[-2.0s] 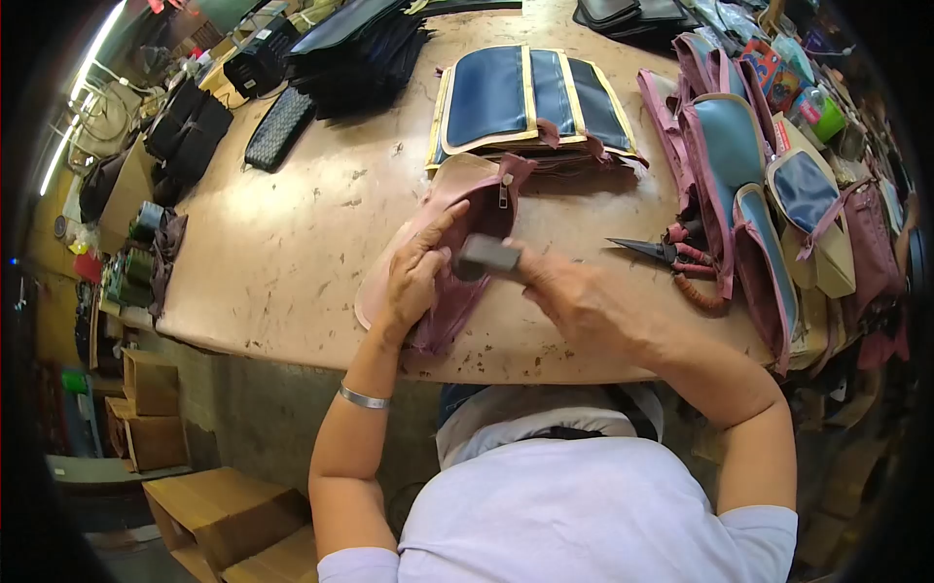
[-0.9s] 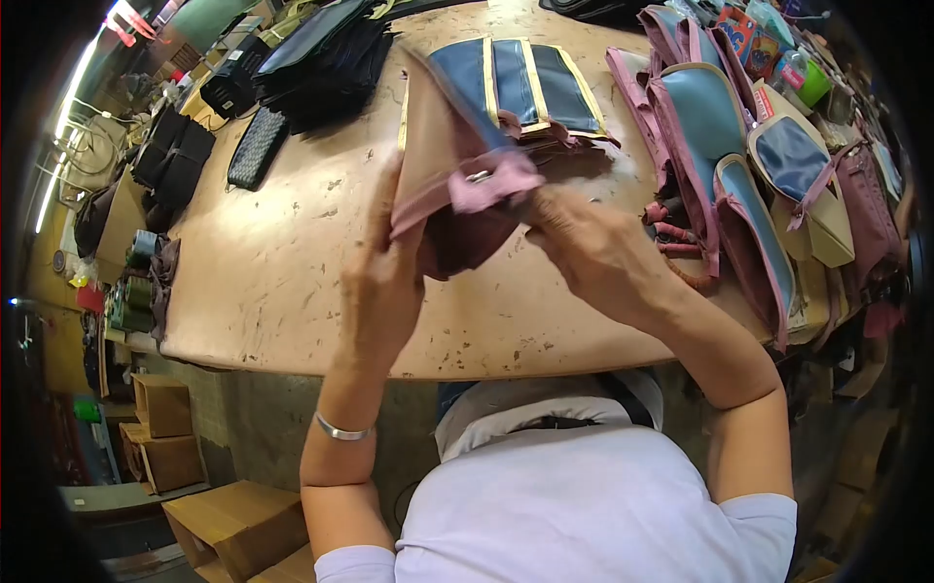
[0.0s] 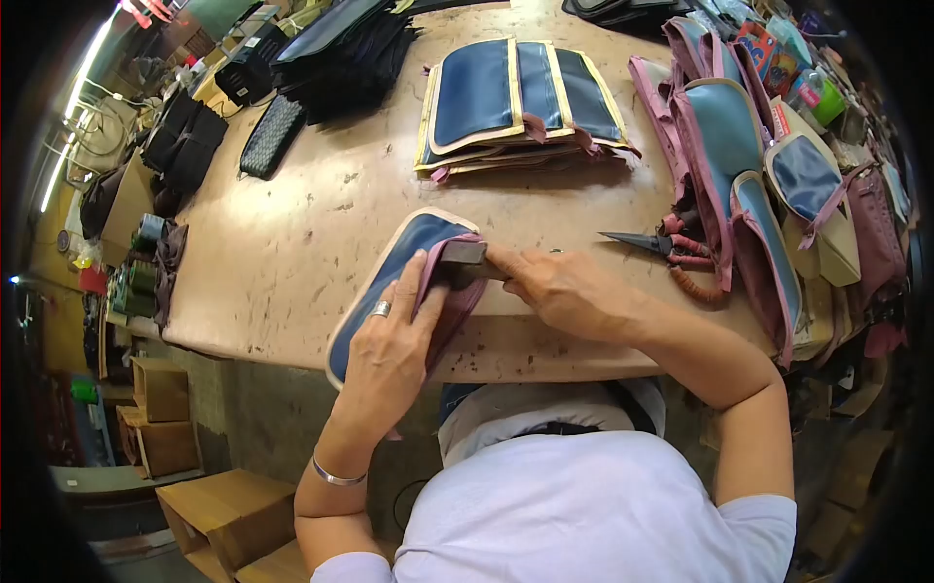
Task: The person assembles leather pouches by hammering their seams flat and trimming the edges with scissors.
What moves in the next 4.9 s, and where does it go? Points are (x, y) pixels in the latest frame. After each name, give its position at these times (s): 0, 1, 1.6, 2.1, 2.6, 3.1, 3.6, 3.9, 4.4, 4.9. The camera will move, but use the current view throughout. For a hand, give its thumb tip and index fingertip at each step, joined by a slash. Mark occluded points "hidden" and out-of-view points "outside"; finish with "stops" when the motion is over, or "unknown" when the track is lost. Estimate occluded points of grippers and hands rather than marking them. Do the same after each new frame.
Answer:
wooden-handled hammer: (482, 262) (482, 305) (503, 268) (566, 264) stops
blue and beige pouch with pink zipper: (416, 291) (437, 276) (439, 260) (456, 159) (766, 150) (767, 139) stops
blue and beige pouch with pink zipper: (473, 92) (473, 92) (473, 92) (473, 92) (473, 92) (487, 68) outside (452, 122) (476, 196) (530, 207)
left hand: (416, 336)/(446, 290) (409, 280)/(429, 244) (428, 298)/(457, 250) (417, 288)/(413, 233) (515, 119)/(523, 95) (472, 69)/(480, 64) outside (373, 140)/(411, 116) (437, 260)/(450, 213) (439, 267)/(466, 239)
right hand: (522, 287)/(485, 246) (525, 337)/(473, 290) (560, 287)/(513, 243) (583, 195)/(572, 133) (701, 111)/(681, 83) (532, 95)/(528, 93) (530, 93)/(517, 76) (534, 65)/(523, 44) (554, 152)/(526, 113) (504, 274)/(496, 264)

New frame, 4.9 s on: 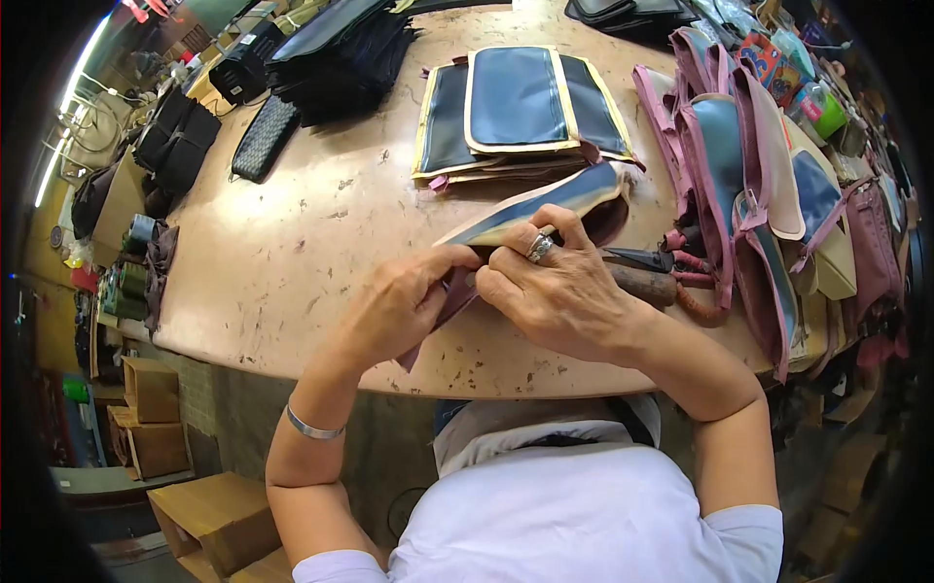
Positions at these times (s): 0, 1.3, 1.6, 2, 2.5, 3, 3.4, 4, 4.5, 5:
blue and beige pouch with pink zipper: (533, 222) (522, 222) (508, 219) (437, 195) (449, 220) (464, 217) (457, 227) (459, 222) (466, 273) (447, 273)
left hand: (439, 286)/(468, 257) (463, 250)/(471, 236) (451, 250)/(453, 239) (452, 258)/(469, 223) (418, 259)/(440, 219) (474, 271)/(478, 235) (485, 295)/(476, 243) (486, 270)/(481, 252) (472, 270)/(472, 259) (453, 295)/(445, 277)
right hand: (508, 295)/(499, 285) (501, 324)/(461, 311) (528, 279)/(503, 263) (507, 241)/(510, 230) (505, 215)/(449, 157) (499, 305)/(475, 199) (480, 312)/(451, 213) (495, 276)/(505, 242) (497, 250)/(494, 253) (469, 281)/(453, 240)

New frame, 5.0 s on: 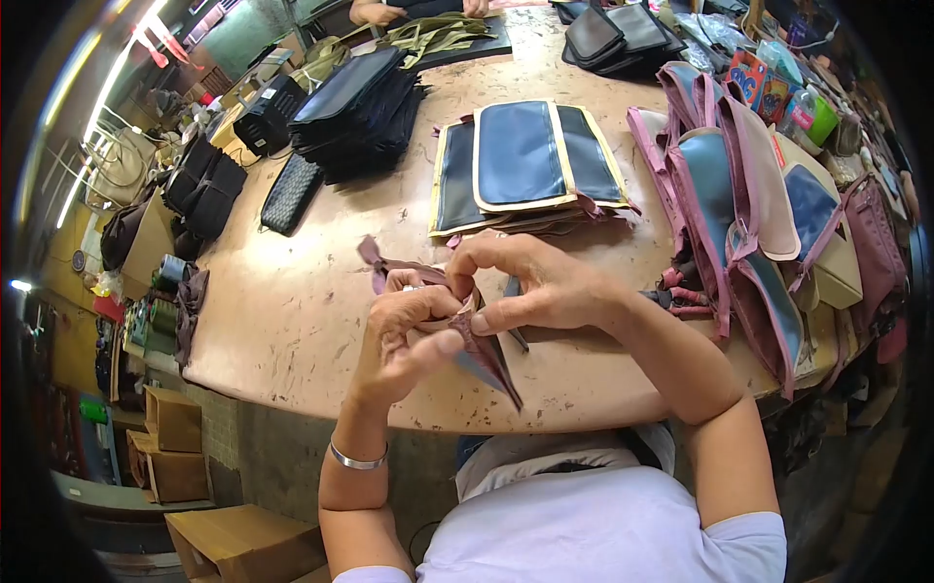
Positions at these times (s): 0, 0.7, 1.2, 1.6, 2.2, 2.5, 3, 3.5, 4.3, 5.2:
blue and beige pouch with pink zipper: (460, 324) (421, 310) (479, 324) (483, 323) (482, 298) (486, 298) (491, 306) (498, 312) stops
left hand: (461, 344)/(455, 330) (396, 359)/(374, 337) (433, 336)/(443, 316) (453, 335)/(449, 320) (466, 356)/(475, 351) (481, 363)/(462, 313) (479, 359)/(474, 342) (470, 360)/(473, 336) (480, 363)/(495, 358) (481, 370)/(477, 347)
right hand: (473, 333)/(462, 298) (449, 339)/(411, 304) (493, 334)/(471, 306) (495, 337)/(472, 309) (494, 346)/(497, 330) (507, 344)/(510, 330) (516, 347)/(521, 334) (521, 343)/(525, 330) (510, 361)/(509, 348) (530, 352)/(527, 340)

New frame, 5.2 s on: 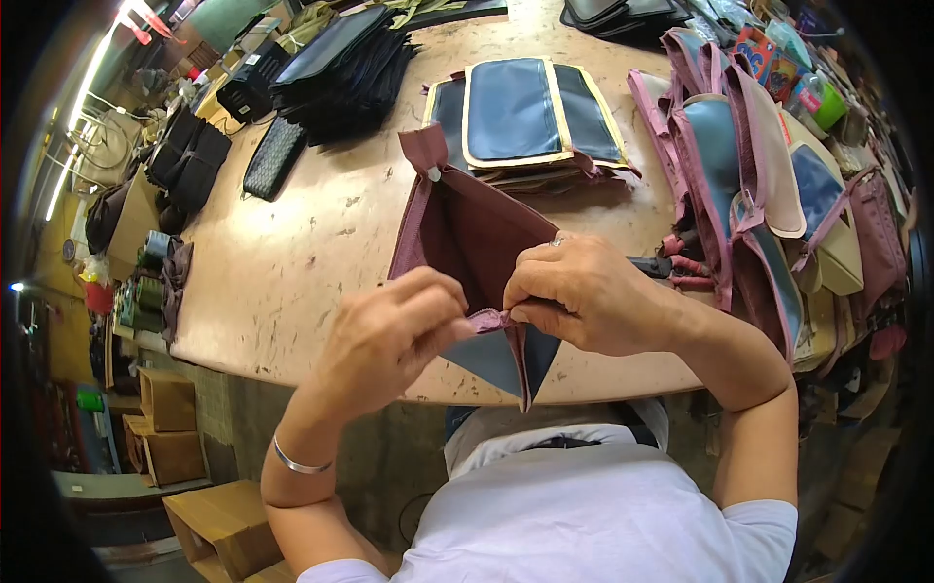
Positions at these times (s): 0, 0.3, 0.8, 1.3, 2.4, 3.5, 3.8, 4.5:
blue and beige pouch with pink zipper: (482, 277) (479, 274) (477, 307) (512, 332) (512, 323) (520, 337) (522, 343) (509, 345)
left hand: (466, 337)/(462, 312) (477, 335)/(467, 325) (455, 345)/(451, 327) (499, 337)/(509, 321) (508, 316)/(519, 306) (480, 318)/(489, 309) (489, 315)/(497, 312) (453, 331)/(461, 329)
right hand: (521, 318)/(518, 305) (514, 324)/(510, 312) (527, 318)/(534, 309) (541, 313)/(539, 306) (534, 306)/(530, 297) (544, 295)/(541, 290) (533, 301)/(534, 299) (517, 304)/(516, 292)

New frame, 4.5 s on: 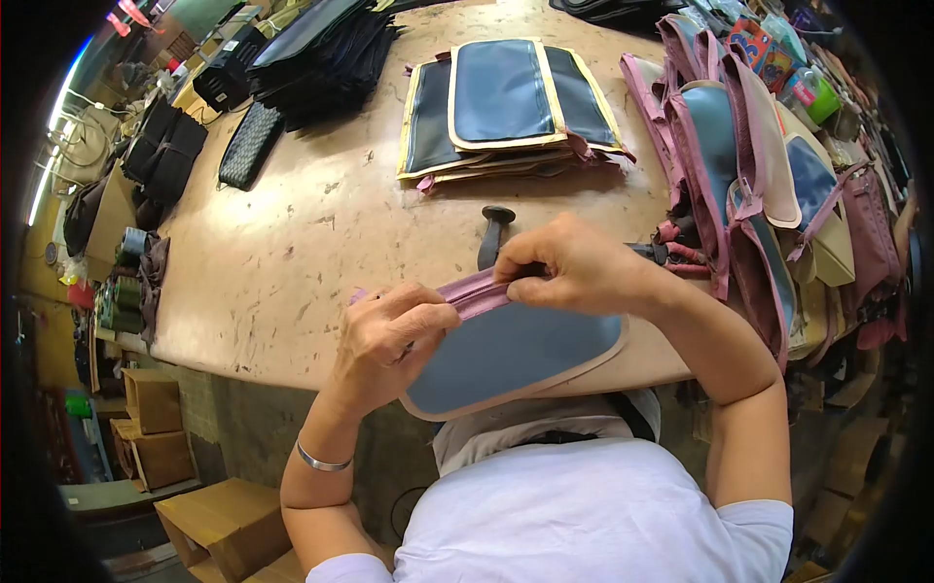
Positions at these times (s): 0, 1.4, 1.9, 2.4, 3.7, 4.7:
blue and beige pouch with pink zipper: (504, 338) (495, 348) (402, 324) (410, 322) (331, 300) (347, 295)
left hand: (443, 325)/(453, 322) (430, 343)/(423, 339) (348, 352)/(331, 330) (349, 343)/(342, 340) (370, 366)/(335, 343) (344, 345)/(303, 328)
right hand: (512, 294)/(510, 281) (460, 323)/(462, 311) (389, 300)/(391, 287) (385, 310)/(391, 296) (360, 399)/(362, 351) (370, 343)/(356, 328)

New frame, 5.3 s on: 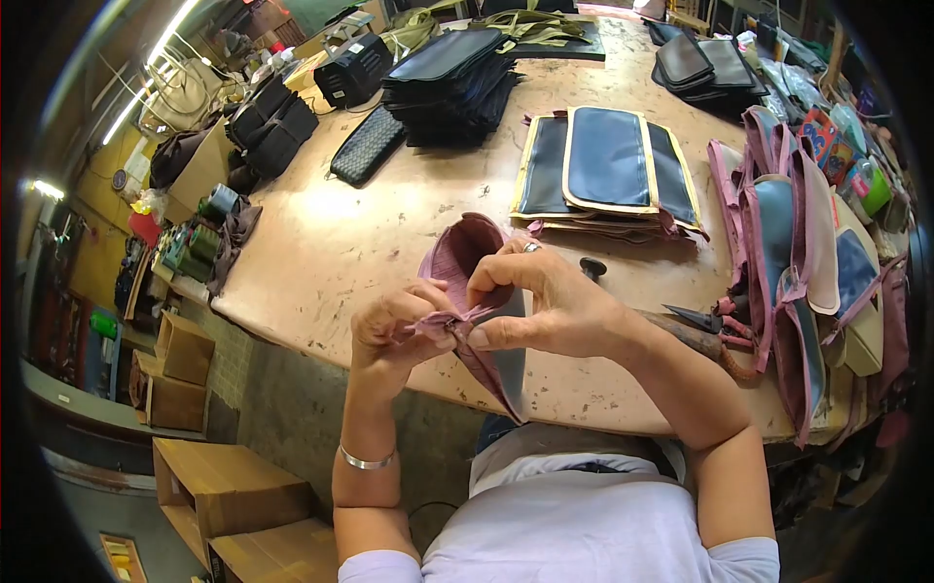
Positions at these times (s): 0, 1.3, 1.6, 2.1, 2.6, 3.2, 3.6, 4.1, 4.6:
blue and beige pouch with pink zipper: (479, 303) (474, 317) (470, 320) (473, 320) (481, 318) (482, 319) (480, 305) stops
left hand: (458, 346)/(431, 326) (457, 355)/(439, 322) (450, 351)/(447, 334) (462, 349)/(448, 332) (474, 369)/(433, 318) (464, 348)/(463, 337) (471, 348)/(462, 347) (482, 339)/(455, 314) (461, 336)/(460, 345)
right hand: (477, 343)/(477, 308) (494, 321)/(472, 305) (485, 325)/(474, 319) (478, 340)/(479, 325) (492, 320)/(498, 312) (492, 321)/(496, 314) (493, 336)/(497, 323) (495, 337)/(501, 323) (507, 325)/(512, 313)

